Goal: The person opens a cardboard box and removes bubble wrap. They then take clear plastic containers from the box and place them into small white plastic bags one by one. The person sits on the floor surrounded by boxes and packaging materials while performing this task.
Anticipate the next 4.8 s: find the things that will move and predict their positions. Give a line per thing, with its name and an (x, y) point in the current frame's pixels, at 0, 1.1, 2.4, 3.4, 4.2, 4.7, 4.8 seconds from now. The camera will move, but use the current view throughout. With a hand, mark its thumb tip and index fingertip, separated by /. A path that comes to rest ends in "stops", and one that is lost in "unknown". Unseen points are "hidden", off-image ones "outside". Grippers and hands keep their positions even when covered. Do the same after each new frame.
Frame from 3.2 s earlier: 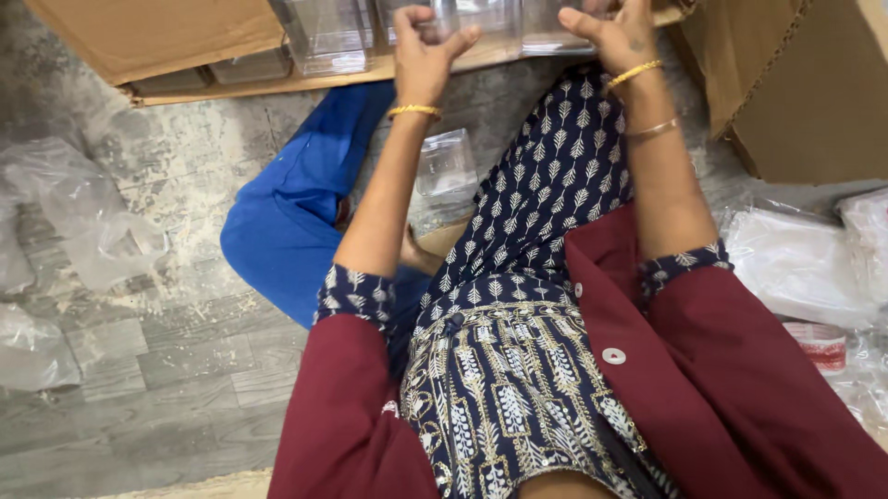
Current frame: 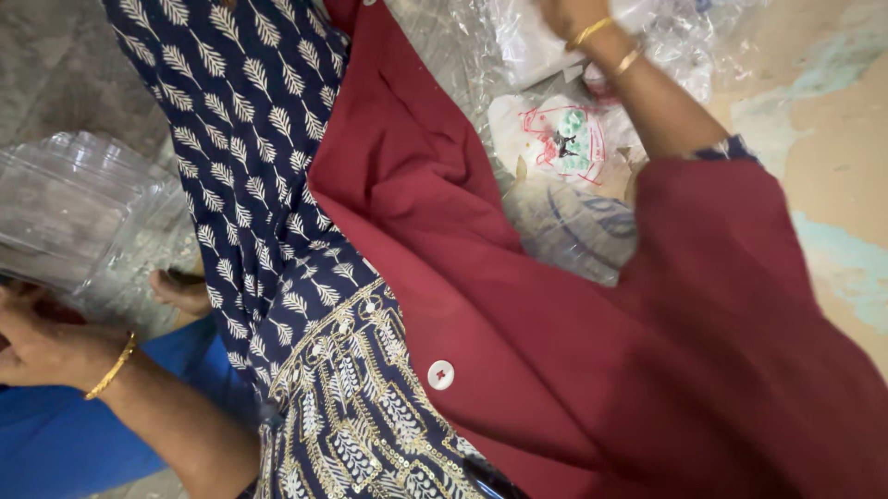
bundle of small white plastic bags: hidden hidden (464, 106) (442, 57) (289, 57) (237, 148) (262, 147)
spare bunch of white plastic bags: hidden hidden hidden hidden (542, 164) (636, 2) (420, 41)
printed plastic bag wrapper: (562, 139) (556, 137) (450, 158) hidden (390, 193) stops
left hand: outside/(44, 300) (34, 265)/(23, 265) (456, 99)/(445, 78) (375, 73)/(372, 81) (228, 29)/(263, 17) (143, 122)/(147, 99) (190, 131)/(187, 111)
right hand: outside/(540, 9) (532, 125)/(521, 118) (468, 77)/(479, 86) (511, 18)/(502, 15) (511, 128)/(491, 108) outside (471, 82)/(457, 59)

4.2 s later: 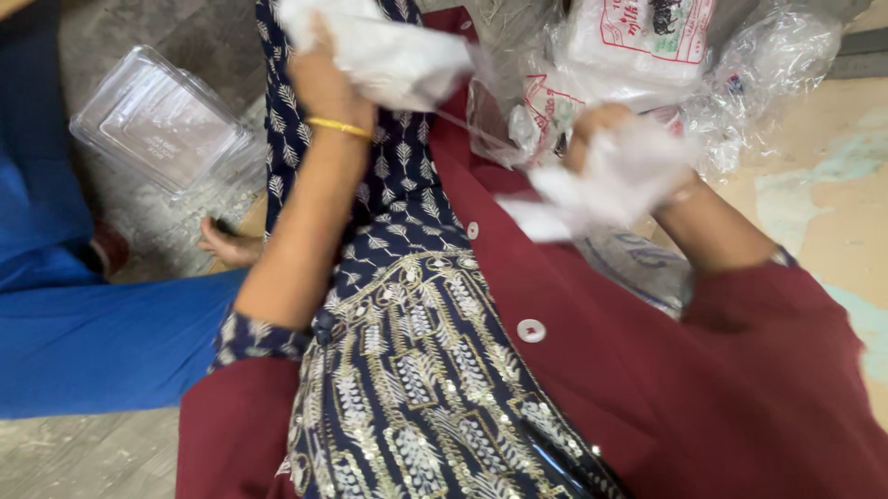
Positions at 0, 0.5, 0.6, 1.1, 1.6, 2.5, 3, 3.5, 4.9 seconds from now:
bundle of small white plastic bags: (382, 55) (331, 115) (352, 120) (380, 120) outside (297, 14) (355, 149) (319, 57) (335, 108)
spare bunch of white plastic bags: (610, 180) (711, 59) (502, 65) (499, 185) stops
clear plastic container: (160, 122) (160, 122) (160, 122) (160, 122) (160, 122) (160, 122) (160, 122) (160, 122) (213, 63)
left hand: (338, 20)/(369, 17) (262, 71)/(269, 54) (297, 90)/(298, 73) (331, 134)/(310, 104) (266, 107)/(197, 54) (200, 16)/outside (340, 56)/(333, 61) (207, 41)/(243, 63) (256, 115)/(178, 8)
right hand: (575, 151)/(559, 131) (685, 32)/outside (531, 114)/(523, 91) (459, 108)/(408, 30) outside outside outside outside (269, 118)/outside

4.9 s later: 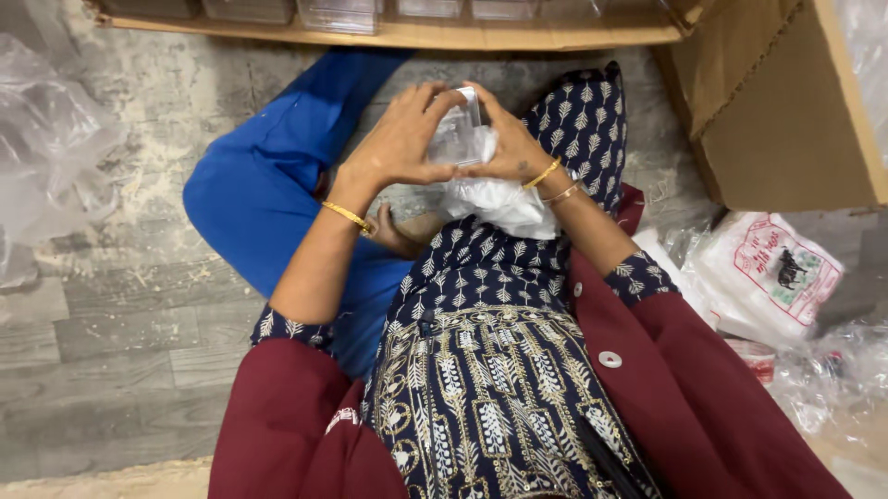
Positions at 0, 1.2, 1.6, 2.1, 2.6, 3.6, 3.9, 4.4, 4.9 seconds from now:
bundle of small white plastic bags: (499, 198) (531, 227) (512, 233) (489, 241) (588, 192) (523, 212) (528, 204) (532, 216) (508, 218)
clear plastic container: (455, 132) (466, 170) (460, 159) (462, 146) (447, 138) (441, 132) stops
left hand: (455, 173)/(464, 96) (462, 237)/(485, 130) (467, 240)/(493, 130) (489, 197)/(481, 109) (468, 184)/(458, 105) (495, 160)/(493, 170) (503, 162)/(497, 168) (518, 175)/(513, 167) (482, 168)/(481, 164)
right hand: (455, 179)/(467, 80) (496, 234)/(502, 106) (492, 232)/(493, 109) (499, 190)/(504, 100) (621, 146)/(625, 162) (558, 147)/(564, 153) (564, 136)/(594, 140) (574, 141)/(566, 149) (557, 146)/(541, 167)

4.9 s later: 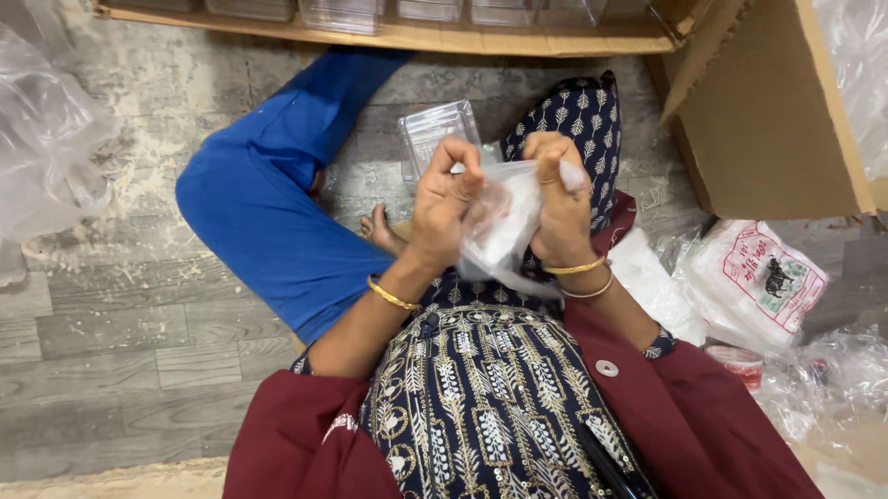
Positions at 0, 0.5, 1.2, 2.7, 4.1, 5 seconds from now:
bundle of small white plastic bags: (502, 222) (504, 213) (545, 238) (515, 205) (493, 200) (504, 160)
clear plastic container: (438, 136) (438, 136) (524, 274) (140, 248) stops
clear plastic container: hidden hidden (431, 132) (431, 132) (431, 132) (460, 246)
small translucent plastic bag: hidden (459, 180) (522, 254) (132, 254) stops
small translucent plastic bag: hidden hidden hidden hidden (452, 171) (459, 237)
left hand: (477, 171)/(476, 168) (421, 174)/(402, 158) (437, 177)/(425, 134) (496, 187)/(486, 176) (411, 163)/(395, 148) (428, 189)/(440, 169)
right hand: (552, 152)/(536, 173) (503, 158)/(510, 150) (541, 171)/(520, 172) (515, 166)/(533, 166) (479, 152)/(489, 149) (512, 156)/(520, 127)

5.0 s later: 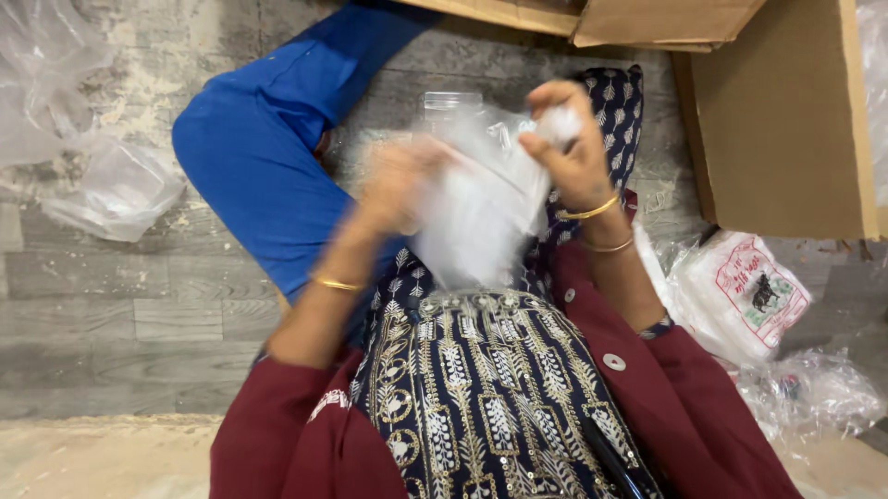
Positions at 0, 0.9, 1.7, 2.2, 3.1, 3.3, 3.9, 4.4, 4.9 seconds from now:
bundle of small white plastic bags: (520, 146) (496, 176) (502, 214) (488, 184) (549, 152) (579, 147) (510, 171) (497, 184) (478, 194)
clear plastic container: (469, 229) (128, 105) (128, 105) (128, 105) (128, 105) (128, 105) hidden hidden hidden
clear plastic container: (452, 108) (452, 108) (452, 108) (452, 108) (525, 256) (359, 87) (135, 107) stops
small translucent plastic bag: (469, 219) (121, 101) (121, 101) (121, 101) (121, 101) (121, 101) hidden hidden hidden
small translucent plastic bag: hidden hidden hidden (468, 168) (530, 246) (349, 76) (131, 103) stops
left hand: (440, 166)/(455, 147) (492, 133)/(491, 131) (473, 167)/(496, 179) (427, 129)/(420, 124) (530, 190)/(536, 196) (282, 50)/(304, 56) (346, 106)/(337, 69) (531, 195)/(518, 183) (413, 141)/(405, 132)
right hand: (529, 142)/(541, 113) (527, 140)/(533, 138) (573, 137)/(547, 154) (486, 139)/(489, 132) (566, 132)/(568, 121) (623, 135)/(653, 83) (548, 123)/(559, 124) (545, 133)/(533, 141) (486, 156)/(493, 146)

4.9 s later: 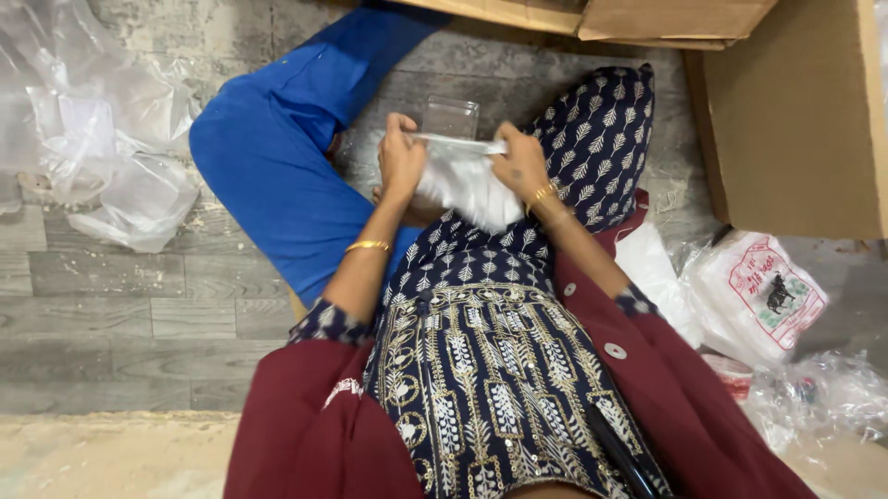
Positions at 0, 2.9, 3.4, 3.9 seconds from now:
bundle of small white plastic bags: (486, 194) (659, 68) (658, 97) (621, 160)
clear plastic container: hidden outside (724, 6) (698, 76)
left hand: (421, 142)/(413, 132) outside unknown
right hand: (494, 155)/(501, 145) (717, 8)/outside (723, 32)/(782, 5) (666, 121)/(708, 86)

